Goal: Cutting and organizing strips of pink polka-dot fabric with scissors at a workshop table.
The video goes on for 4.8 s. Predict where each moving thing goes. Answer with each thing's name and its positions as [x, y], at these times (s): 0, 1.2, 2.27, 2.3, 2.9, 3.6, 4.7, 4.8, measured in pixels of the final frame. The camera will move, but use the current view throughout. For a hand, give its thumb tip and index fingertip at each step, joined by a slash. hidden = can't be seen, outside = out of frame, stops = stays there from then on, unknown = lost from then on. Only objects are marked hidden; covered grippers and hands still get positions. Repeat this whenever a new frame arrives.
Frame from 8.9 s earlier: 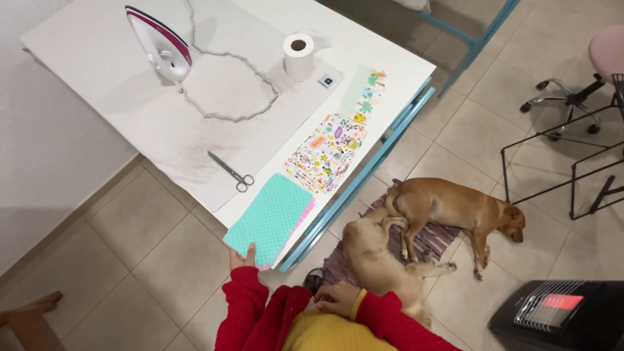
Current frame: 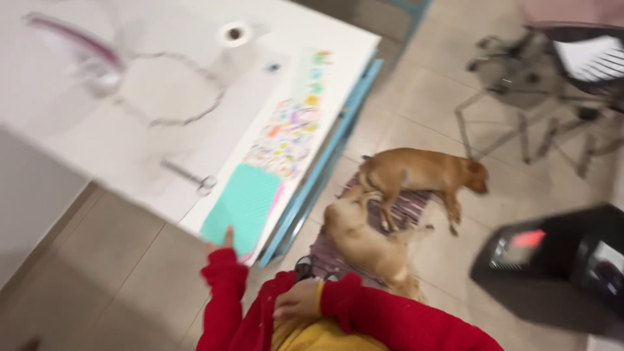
teal polka-dot fabric stack: [242, 208] [242, 208] [242, 208] [242, 208] [224, 203] [225, 205] [219, 208] [216, 208]
white cartoon-print fabric stack: [284, 139] [284, 139] [278, 136] [279, 137] [282, 145] [280, 144] [259, 134] [259, 134]
left hand: [228, 228]/[215, 228] [228, 250]/[222, 248] [261, 216]/[246, 201] [263, 214]/[247, 199] [249, 208]/[241, 211] [245, 211]/[242, 209] [236, 211]/[231, 211] [229, 212]/[227, 211]
right hand: [276, 321]/[278, 319] [261, 175]/[250, 154] [278, 139]/[280, 137] [278, 139]/[281, 136] [282, 156]/[287, 149] [283, 155]/[288, 150] [270, 185]/[266, 182] [260, 199]/[255, 192]

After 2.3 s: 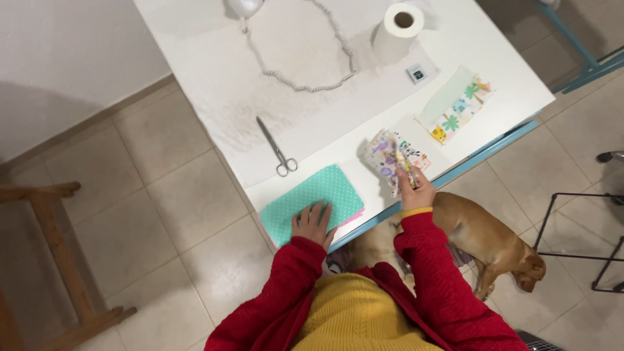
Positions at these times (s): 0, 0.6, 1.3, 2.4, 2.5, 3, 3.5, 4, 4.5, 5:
teal polka-dot fabric stack: [310, 202] [304, 192] [303, 193] [296, 194] [295, 193] [286, 189] [265, 190] [261, 192] stops
left hand: [335, 229]/[330, 206] [324, 213]/[314, 208] [318, 212]/[316, 206] [310, 207]/[304, 202] [305, 206]/[302, 201] [278, 201]/[281, 192] [256, 193]/[253, 177] [251, 194]/[248, 177] [249, 197]/[246, 179] [247, 195]/[243, 178]
right hand: [399, 170]/[401, 166] [385, 181]/[392, 175] [386, 181]/[393, 176] [356, 202]/[354, 197] [342, 215]/[341, 204] [312, 254]/[298, 243] [309, 234]/[304, 227] [309, 237]/[301, 233] [310, 230]/[305, 225] [314, 241]/[302, 229]

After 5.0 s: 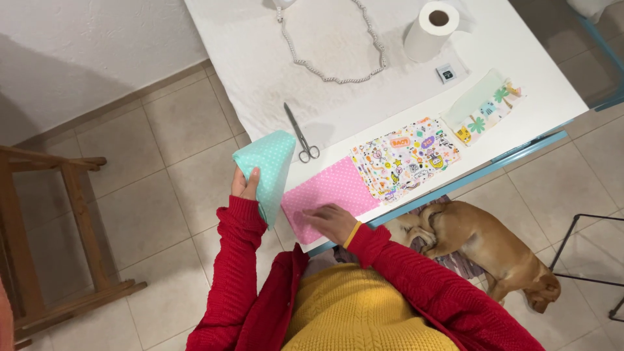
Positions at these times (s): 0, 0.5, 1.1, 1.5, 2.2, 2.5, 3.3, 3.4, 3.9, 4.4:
teal polka-dot fabric stack: [266, 171] [261, 174] [258, 174] [258, 174] [311, 197] [298, 200] stops
pink polka-dot fabric stack: [330, 197] [330, 197] [330, 197] [330, 194] [459, 247] [393, 229] [173, 150] [205, 120] [277, 102] [277, 102]
metal scissors: [300, 135] [300, 135] [300, 135] [300, 135] [300, 135] [300, 135] [270, 110] [274, 104] [309, 88] outside
left hand: [255, 170]/[254, 155] [250, 173]/[250, 159] [247, 173]/[247, 159] [248, 174]/[248, 158] [333, 223]/[328, 194] [332, 226]/[336, 232] [157, 124]/[169, 108] [186, 97]/[198, 79] [240, 41]/[252, 46] outside
right hand: [315, 227]/[305, 213] [321, 233]/[301, 218] [318, 220]/[304, 203] [325, 216]/[303, 198] [463, 256]/[482, 247] [401, 250]/[410, 234] [277, 127]/[285, 119] [280, 125]/[290, 120] [292, 98]/[299, 101] [256, 15]/[269, 10]

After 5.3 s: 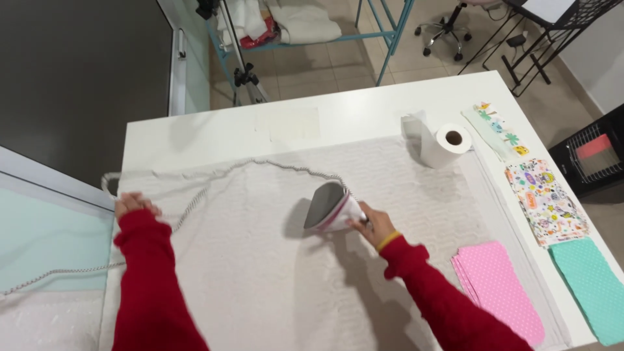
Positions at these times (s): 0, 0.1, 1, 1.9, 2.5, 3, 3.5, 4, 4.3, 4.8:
metal scissors: hidden hidden outside outside outside [534, 335] [417, 249] [417, 260] stops
pink polka-dot fabric piece: hidden hidden hidden hidden [565, 303] [401, 310] [425, 297] [433, 326] [447, 308] [447, 308]
left hand: [127, 193]/[143, 193] [146, 212]/[156, 213] [386, 305]/[403, 298] outside/[528, 330] [503, 293]/[500, 285] [349, 325]/[336, 311] [381, 293]/[382, 275] outside/[427, 349] outside/[452, 341] [499, 273]/[476, 260]
right hand: [349, 221]/[351, 203] [341, 210]/[344, 195] outside outside outside [531, 350]/[518, 345] [440, 274]/[438, 262] [489, 294]/[502, 286] [502, 288]/[509, 287] [508, 289]/[505, 286]

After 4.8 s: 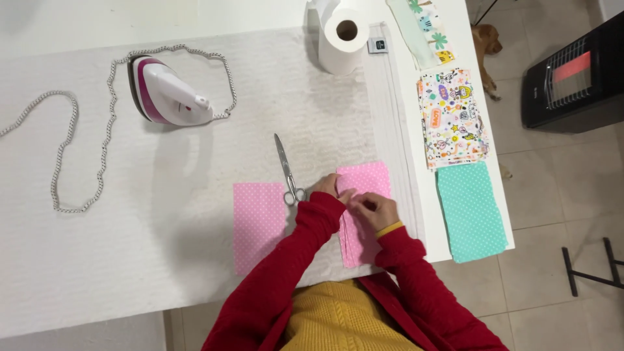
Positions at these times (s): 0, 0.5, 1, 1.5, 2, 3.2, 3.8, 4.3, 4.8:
pink polka-dot fabric piece: [366, 211] [294, 242] [264, 233] [264, 224] stops
left hand: [353, 190]/[339, 177] [273, 223]/[274, 210] [241, 203]/[242, 192] [349, 193]/[341, 176] [350, 186]/[341, 175] [352, 182]/[348, 180] [349, 182]/[348, 174] [356, 182]/[352, 176] [369, 192]/[365, 181]
right hand: [354, 205]/[355, 202] [305, 262]/[297, 246] [275, 260]/[285, 266] [360, 180]/[359, 170] [363, 176]/[364, 169] [360, 179]/[361, 171] [367, 186]/[370, 176] [369, 186]/[370, 180] [377, 182]/[377, 179]

